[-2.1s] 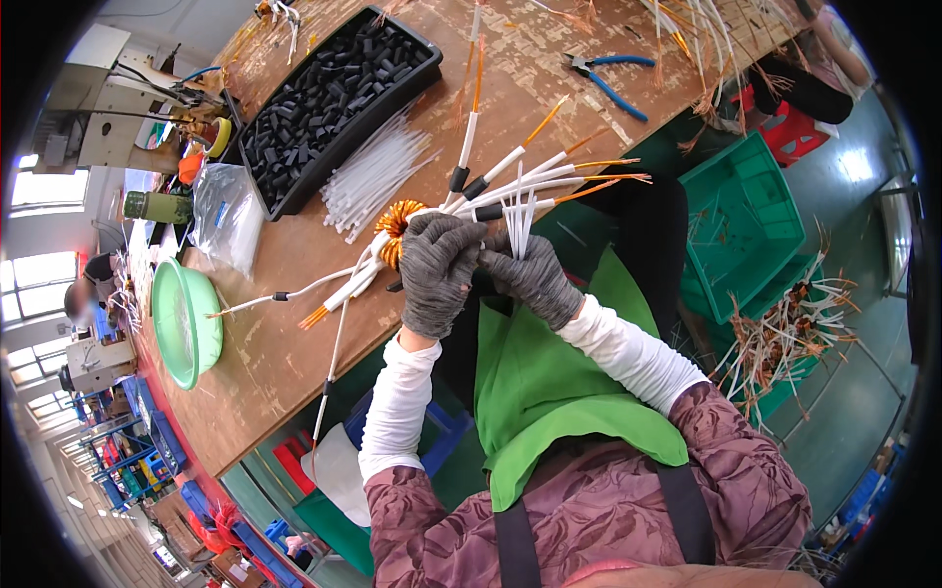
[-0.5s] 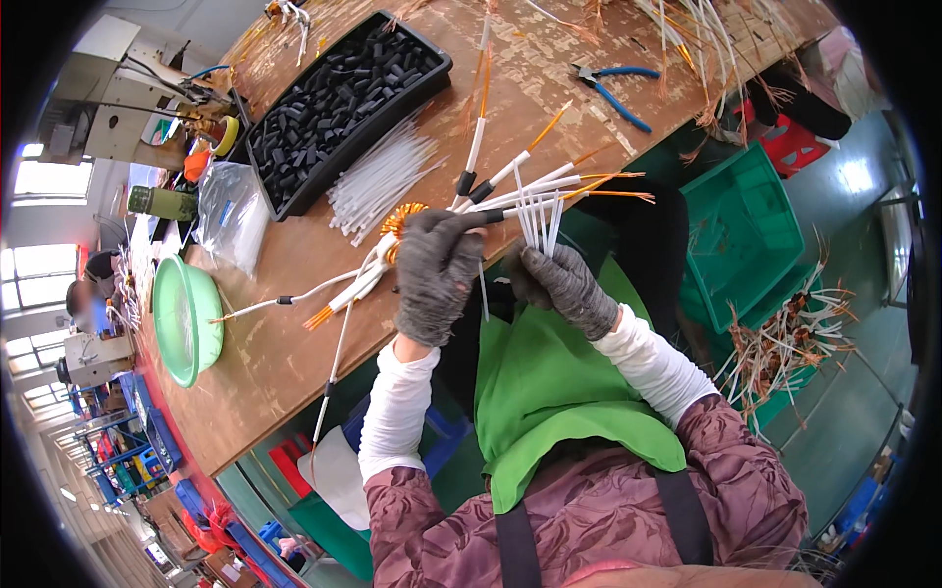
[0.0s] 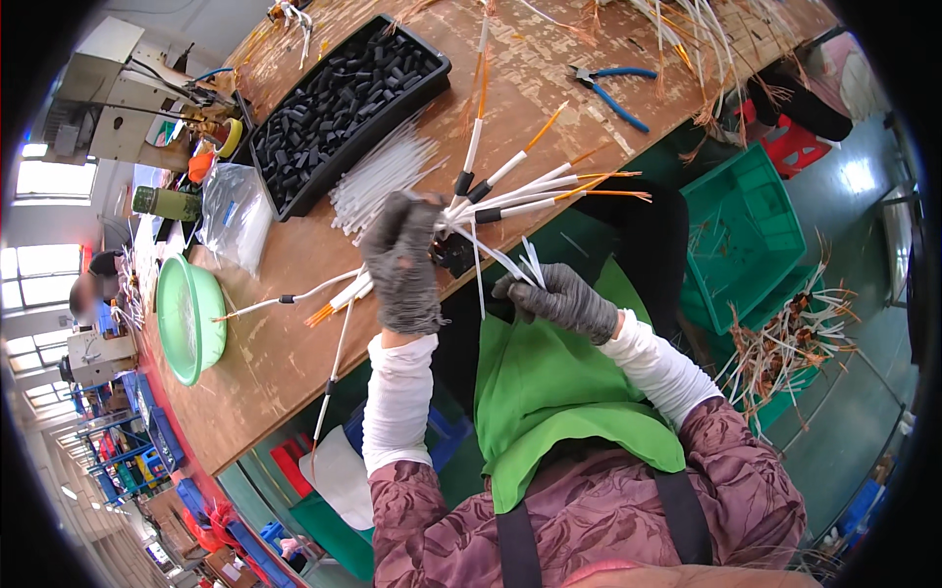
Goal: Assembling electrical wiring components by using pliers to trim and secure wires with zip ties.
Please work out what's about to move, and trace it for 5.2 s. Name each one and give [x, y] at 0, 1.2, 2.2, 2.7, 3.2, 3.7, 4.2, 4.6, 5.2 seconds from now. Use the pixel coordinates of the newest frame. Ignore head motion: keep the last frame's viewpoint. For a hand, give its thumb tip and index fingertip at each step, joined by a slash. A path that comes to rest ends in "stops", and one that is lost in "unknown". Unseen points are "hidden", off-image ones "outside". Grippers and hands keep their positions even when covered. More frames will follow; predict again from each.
small bunch of white zip ties: [530, 269] [556, 217] [538, 217] [544, 218] [509, 287] [544, 239] [521, 270] [527, 178] [537, 169]
white zip tie: [478, 244] [450, 178] [498, 228] [498, 243] [497, 258] [516, 274] stops
white zip tie: hidden hidden hidden hidden hidden hidden [472, 246] [372, 242] [377, 240]
left hand: [435, 205]/[438, 201] [473, 189]/[474, 182] [485, 220]/[490, 204] [503, 244]/[517, 226] [501, 228]/[507, 214] [505, 245]/[504, 230] [494, 263]/[493, 253] [390, 238]/[393, 229] [392, 235]/[398, 225]
right hand: [520, 286]/[505, 294] [533, 231]/[523, 238] [521, 230]/[513, 239] [521, 238]/[509, 243] [492, 313]/[488, 307] [540, 260]/[522, 282] [525, 273]/[516, 270] [510, 201]/[510, 220] [506, 197]/[500, 198]

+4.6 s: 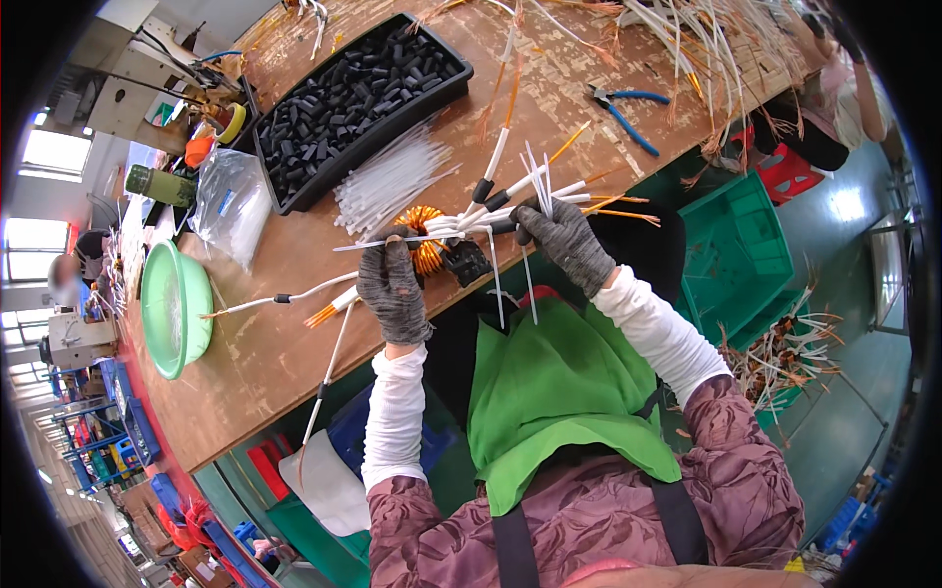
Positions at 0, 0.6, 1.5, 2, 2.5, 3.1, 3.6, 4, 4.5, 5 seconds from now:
small bunch of white zip ties: [542, 191] [553, 184] [538, 189] [548, 173] [510, 167] [508, 189] [513, 187] stops
white zip tie: [383, 243] [386, 240] [435, 195] [437, 190] [433, 187] [428, 183] [421, 179] [463, 232] [462, 233] [472, 229]
left hand: [401, 239]/[405, 231] [404, 238]/[410, 228] [431, 194]/[439, 190] [472, 193]/[466, 186] [464, 201]/[463, 194] [455, 199]/[460, 195] [455, 196]/[460, 191] [463, 226]/[473, 212] [459, 239]/[465, 221] [465, 234]/[471, 218]
right hand: [525, 212]/[522, 232] [520, 208]/[513, 209] [525, 215]/[515, 224] [536, 208]/[522, 203] [520, 233]/[505, 224] [497, 223]/[500, 232] [495, 224]/[494, 222] [499, 222]/[495, 223] stops

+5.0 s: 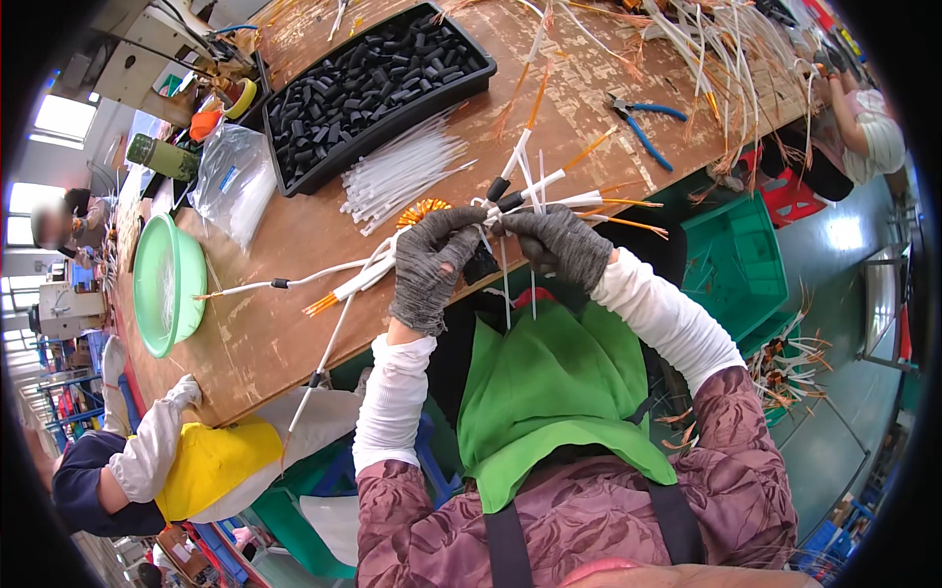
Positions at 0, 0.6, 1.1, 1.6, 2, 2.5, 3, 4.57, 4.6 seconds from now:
small bunch of white zip ties: [534, 188] [542, 198] [545, 204] [541, 214] [572, 219] [557, 179] [552, 210] [562, 184] [563, 184]
white zip tie: [484, 228] [500, 226] [505, 239] [511, 253] [516, 265] [516, 265] [516, 265] hidden hidden
white zip tie: hidden hidden hidden hidden hidden hidden [502, 215] [522, 212] [523, 212]
left hand: [475, 232]/[482, 216] [488, 222]/[489, 209] [502, 240]/[509, 224] [506, 251]/[518, 228] [481, 226]/[482, 196] [448, 236]/[443, 212] [521, 219]/[515, 215] [508, 202]/[514, 182] [511, 204]/[517, 185]
right hand: [510, 222]/[507, 230] [518, 229]/[508, 234] [522, 238]/[513, 244] [514, 262]/[503, 249] [541, 256]/[536, 266] [540, 209]/[534, 217] [550, 237]/[528, 226] [544, 216]/[522, 225] [544, 216]/[523, 226]

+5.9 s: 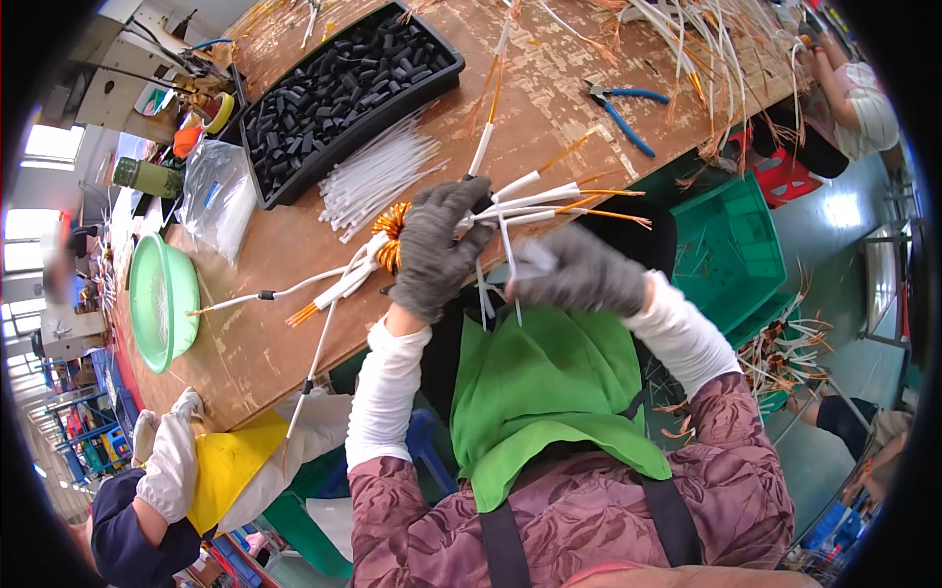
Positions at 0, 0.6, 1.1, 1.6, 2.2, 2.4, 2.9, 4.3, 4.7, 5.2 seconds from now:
small bunch of white zip ties: [527, 260] [492, 270] [522, 201] [522, 178] [483, 168] [479, 170] [475, 171] [452, 178] [484, 169] [489, 176]
white zip tie: hidden hidden hidden [416, 213] [427, 190] [423, 190] [447, 208] [429, 208] [463, 207] [455, 208]
left hand: [485, 228]/[484, 193] [426, 275]/[402, 224] [499, 235]/[489, 208] [429, 221]/[429, 214] [417, 179]/[414, 186] [418, 183]/[414, 186] [450, 242]/[453, 225] [439, 229]/[429, 211] [454, 220]/[451, 206] [467, 235]/[467, 216]
right hand: [513, 289]/[506, 285] [513, 269]/[515, 256] [529, 236]/[507, 248] [512, 212]/[490, 216] [490, 205]/[481, 213] [482, 214]/[484, 229] [485, 217]/[486, 230] [470, 234]/[472, 239] [493, 228]/[497, 237] [484, 224]/[488, 237]

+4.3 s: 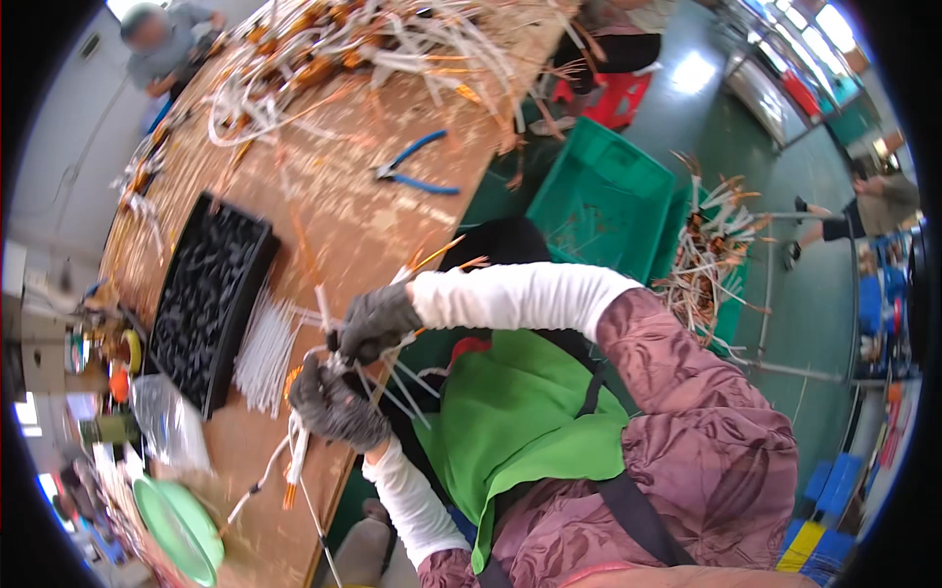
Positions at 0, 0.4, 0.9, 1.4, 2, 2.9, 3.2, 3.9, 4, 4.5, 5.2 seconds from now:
small bunch of white zip ties: [319, 319] [338, 298] [345, 301] [378, 400] [358, 353] [341, 261] [338, 285] [334, 289] [335, 288] [335, 289] [351, 304]
white zip tie: [316, 353] [340, 338] [334, 342] [359, 374] hidden hidden hidden hidden hidden hidden hidden
white zip tie: hidden hidden hidden hidden hidden [307, 301] [308, 307] [343, 319] [345, 318] [345, 318] [353, 334]
left hand: [332, 365]/[317, 355] [338, 353]/[329, 343] [354, 359]/[343, 346] [362, 351]/[348, 343] [365, 366]/[362, 352] [289, 302]/[296, 299] [292, 302]/[299, 299] [327, 327]/[319, 317] [329, 325]/[320, 316] [334, 323]/[323, 316] [368, 333]/[357, 316]
right hand: [359, 354]/[364, 356] [372, 340]/[381, 344] [363, 342]/[375, 347] [390, 415]/[381, 407] [381, 384]/[376, 394] [355, 277]/[362, 292] [359, 307]/[372, 313] [360, 306]/[363, 316] [361, 306]/[364, 317] [364, 307]/[368, 320] [370, 330]/[373, 324]

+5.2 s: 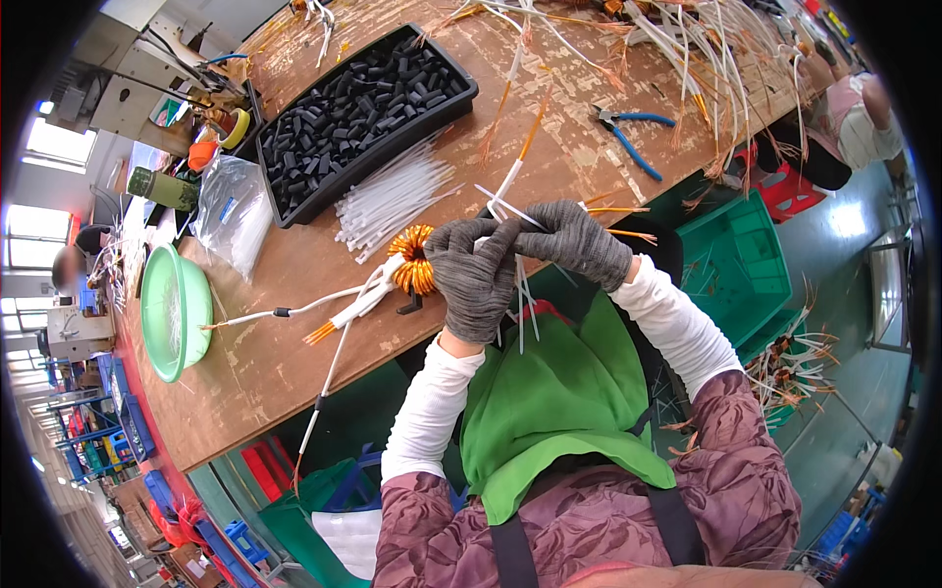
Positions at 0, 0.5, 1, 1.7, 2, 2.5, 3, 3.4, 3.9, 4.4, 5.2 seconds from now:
small bunch of white zip ties: [511, 207] [558, 155] hidden hidden hidden hidden hidden hidden hidden hidden hidden
blue-handled cutting pliers: [629, 132] [629, 132] [629, 132] [647, 125] [661, 143] [579, 189] [550, 202] [549, 213] [552, 211] [515, 219] [510, 204]
white zip tie: [493, 235] [499, 269] hidden hidden hidden hidden hidden hidden hidden hidden hidden
left hand: [510, 243]/[516, 222] [476, 236]/[466, 206] [445, 279]/[435, 243] [512, 257]/[539, 234] [515, 258]/[517, 245] [488, 160]/[492, 183] [488, 160]/[492, 181] [483, 159]/[491, 180] [475, 150]/[486, 179] [475, 146]/[488, 175] [432, 134]/[463, 154]
right hand: [517, 242]/[516, 238] [532, 143]/[512, 177] [564, 104]/[560, 101] [649, 137]/[655, 123] [668, 160]/[667, 150] [611, 199]/[591, 153] [583, 219]/[565, 173] [581, 238]/[571, 191] [583, 232]/[568, 187] [552, 226]/[538, 195] [550, 200]/[530, 170]

